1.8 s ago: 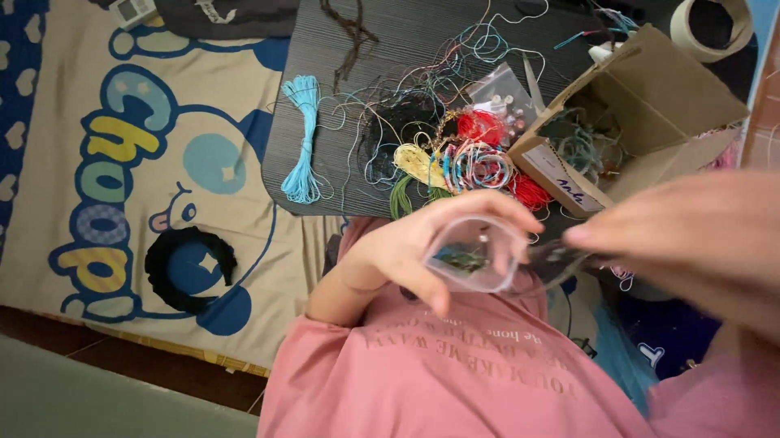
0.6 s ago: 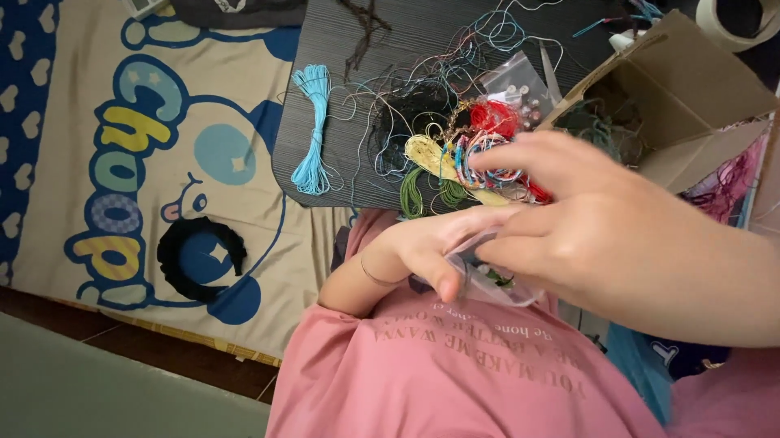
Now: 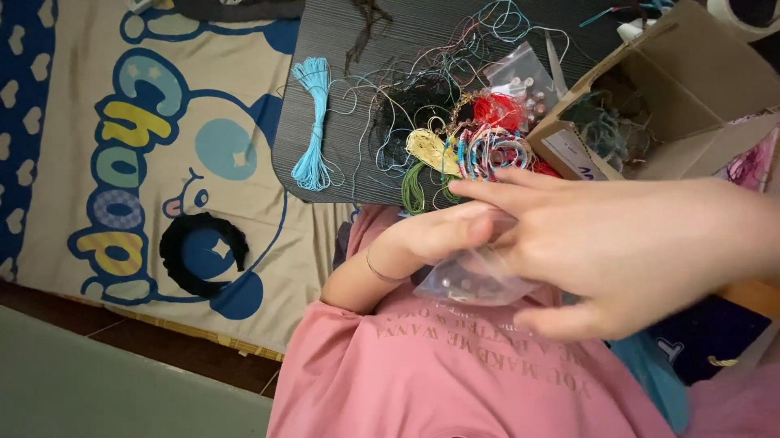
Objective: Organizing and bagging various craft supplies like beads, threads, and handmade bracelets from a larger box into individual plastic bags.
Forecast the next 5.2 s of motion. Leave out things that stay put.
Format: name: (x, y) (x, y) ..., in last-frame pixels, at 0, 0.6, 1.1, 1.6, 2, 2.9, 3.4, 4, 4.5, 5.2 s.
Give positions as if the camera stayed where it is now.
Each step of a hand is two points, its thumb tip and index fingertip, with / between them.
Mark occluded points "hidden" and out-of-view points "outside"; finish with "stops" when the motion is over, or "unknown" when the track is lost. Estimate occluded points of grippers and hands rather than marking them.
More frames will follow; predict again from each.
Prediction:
clear zip bag of bracelets: (475, 275) (453, 310) (438, 206) (443, 210) (461, 213) (481, 232) (470, 256) (454, 260) (464, 218) (481, 181)
blue and white braided bracelet: hidden hidden hidden (637, 122) (623, 113) (583, 175) (557, 230) (520, 204) (504, 222) (486, 244)
left hand: (487, 228)/(524, 248) (418, 388)/(510, 286) (368, 193)/(447, 131) (376, 131)/(472, 130) (406, 153)/(514, 137) (450, 204)/(554, 197) (421, 250)/(555, 238) (417, 292)/(524, 226) (472, 170)/(458, 131) (492, 272)/(498, 262)
right hand: (528, 324)/(490, 287) (659, 103)/(629, 77) (661, 138)/(627, 137) (700, 103)/(686, 85) (758, 73)/(734, 58) (683, 178)/(651, 181) (655, 144)/(633, 136) (543, 234)/(549, 220) unknown

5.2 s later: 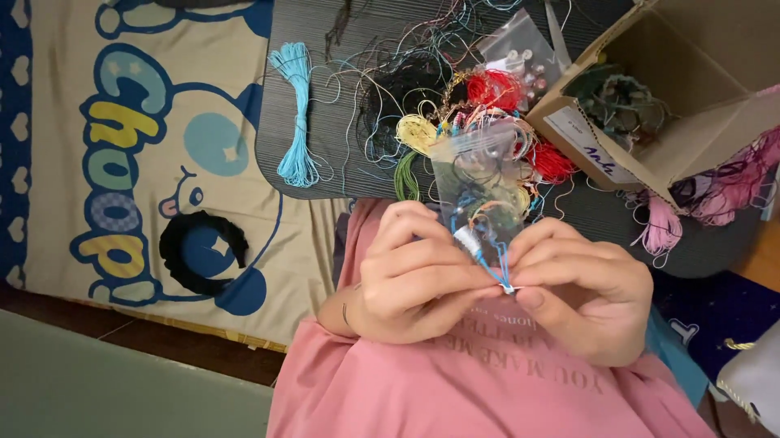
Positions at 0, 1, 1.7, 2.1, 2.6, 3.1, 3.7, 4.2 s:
blue and white braided bracelet: (484, 253) (490, 247) (490, 253) (498, 283) (497, 270) (487, 251) (493, 234) (496, 236)
left hand: (490, 287)/(496, 276) (501, 289)/(491, 273) (498, 296)/(492, 278) (491, 285)/(491, 280) (486, 277)/(490, 270) (478, 270)/(471, 256) (508, 245)/(502, 233) (503, 241)/(494, 235)
right hand: (519, 294)/(511, 289) (517, 284)/(515, 274) (519, 277)/(516, 267) (523, 275)/(523, 267) (532, 290)/(523, 261) (519, 264)/(519, 265) (516, 235)/(515, 240) (509, 236)/(512, 238)

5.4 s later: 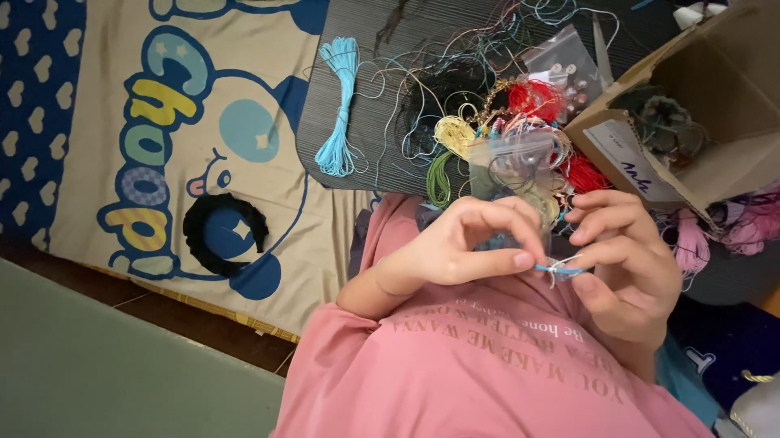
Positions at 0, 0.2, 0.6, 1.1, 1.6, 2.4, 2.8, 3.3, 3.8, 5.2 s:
blue and white braided bracelet: (557, 269) (558, 269) (566, 264) (565, 255) (553, 275) (551, 263) (557, 248) (556, 234) (545, 216) (537, 194)
left hand: (533, 262)/(542, 263) (532, 270)/(540, 269) (541, 275)/(542, 267) (546, 276)/(547, 264) (539, 284)/(535, 278) (536, 281)/(531, 279) (538, 276)/(540, 270) (544, 264)/(545, 241) (536, 237)/(535, 214) (528, 209)/(517, 191)
right hand: (576, 271)/(569, 264) (574, 265)/(564, 263) (573, 284)/(585, 256) (555, 276)/(574, 263) (571, 284)/(567, 276) (568, 298)/(565, 280) (558, 270)/(562, 263) (560, 256)/(561, 252) (525, 230)/(540, 238) (533, 214)/(540, 215)

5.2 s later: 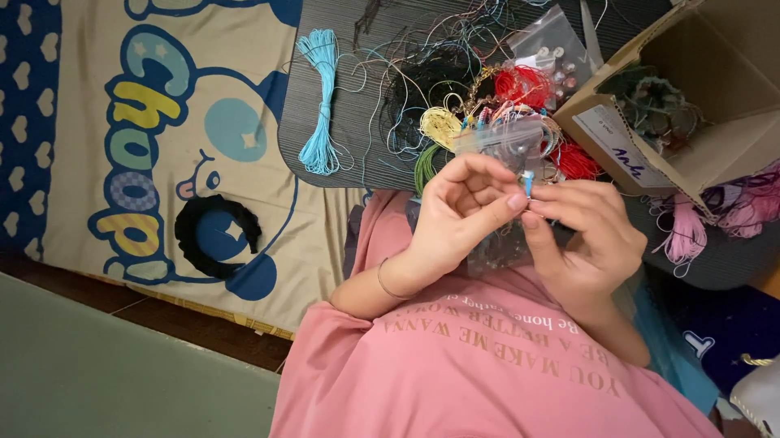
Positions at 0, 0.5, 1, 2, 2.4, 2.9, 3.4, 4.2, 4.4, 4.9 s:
blue and white braided bracelet: (528, 186) (534, 184) (547, 187) (542, 190) (545, 200) (549, 200) (544, 197) stops
left hand: (519, 202)/(507, 183) (521, 200)/(501, 184) (533, 222)/(521, 183) (522, 214)/(501, 202) (523, 222)/(500, 203) (527, 222)/(508, 201) (526, 218)/(507, 205) (533, 221)/(524, 193) (526, 217)/(518, 204) (529, 215)/(527, 217)
right hand: (524, 207)/(531, 207) (532, 206)/(535, 206) (543, 203)/(552, 207) (534, 223)/(547, 234) (526, 222)/(544, 217) (530, 217)/(551, 210) (537, 217)/(539, 216) stops

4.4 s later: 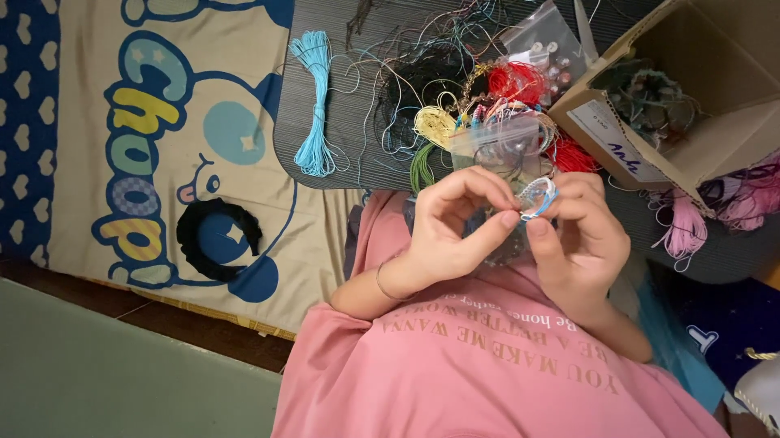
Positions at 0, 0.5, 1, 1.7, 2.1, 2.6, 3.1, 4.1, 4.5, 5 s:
blue and white braided bracelet: (537, 198) (535, 197) (532, 197) (531, 202) (541, 196) (529, 196) (528, 192) (528, 188) (527, 188) (527, 180)
left hand: (519, 215)/(511, 203) (522, 213)/(519, 215) (520, 215)/(519, 214) (522, 216)/(525, 216) (526, 223)/(527, 217) (517, 211)/(519, 208) (518, 204)/(521, 206) (524, 206)/(524, 208) (525, 208)/(523, 208) (522, 200)/(522, 200)
right hand: (531, 214)/(536, 218) (530, 217)/(531, 217) (528, 220)/(528, 213) (536, 219)/(527, 222) (536, 214)/(538, 215) (539, 212)/(533, 217) (557, 200)/(542, 203) (573, 192)/(555, 191) (578, 190)/(558, 184) (547, 190)/(555, 170)

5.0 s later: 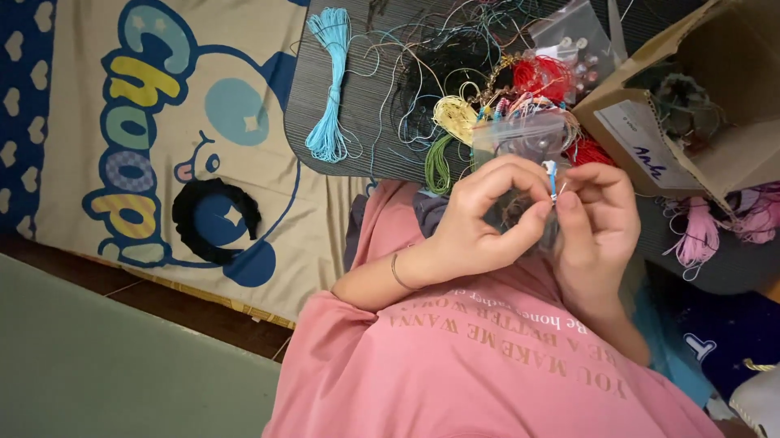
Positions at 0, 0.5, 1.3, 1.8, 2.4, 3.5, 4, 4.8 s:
blue and white braided bracelet: (551, 180) (565, 171) (567, 178) (563, 173) (556, 173) (563, 183) stops
left hand: (548, 200)/(547, 200) (564, 203)/(559, 182) (551, 191)/(550, 194) (553, 190)/(555, 185) (554, 189)/(557, 187) (555, 199)/(557, 203) (564, 230)/(559, 202) (559, 209)/(554, 206)
right hand: (570, 192)/(578, 171) (577, 193)/(581, 195) (563, 203)/(569, 200) (564, 193)/(567, 194) (575, 187)/(568, 188) (601, 197)/(588, 201) (585, 207)/(581, 208) (590, 206)/(587, 206)

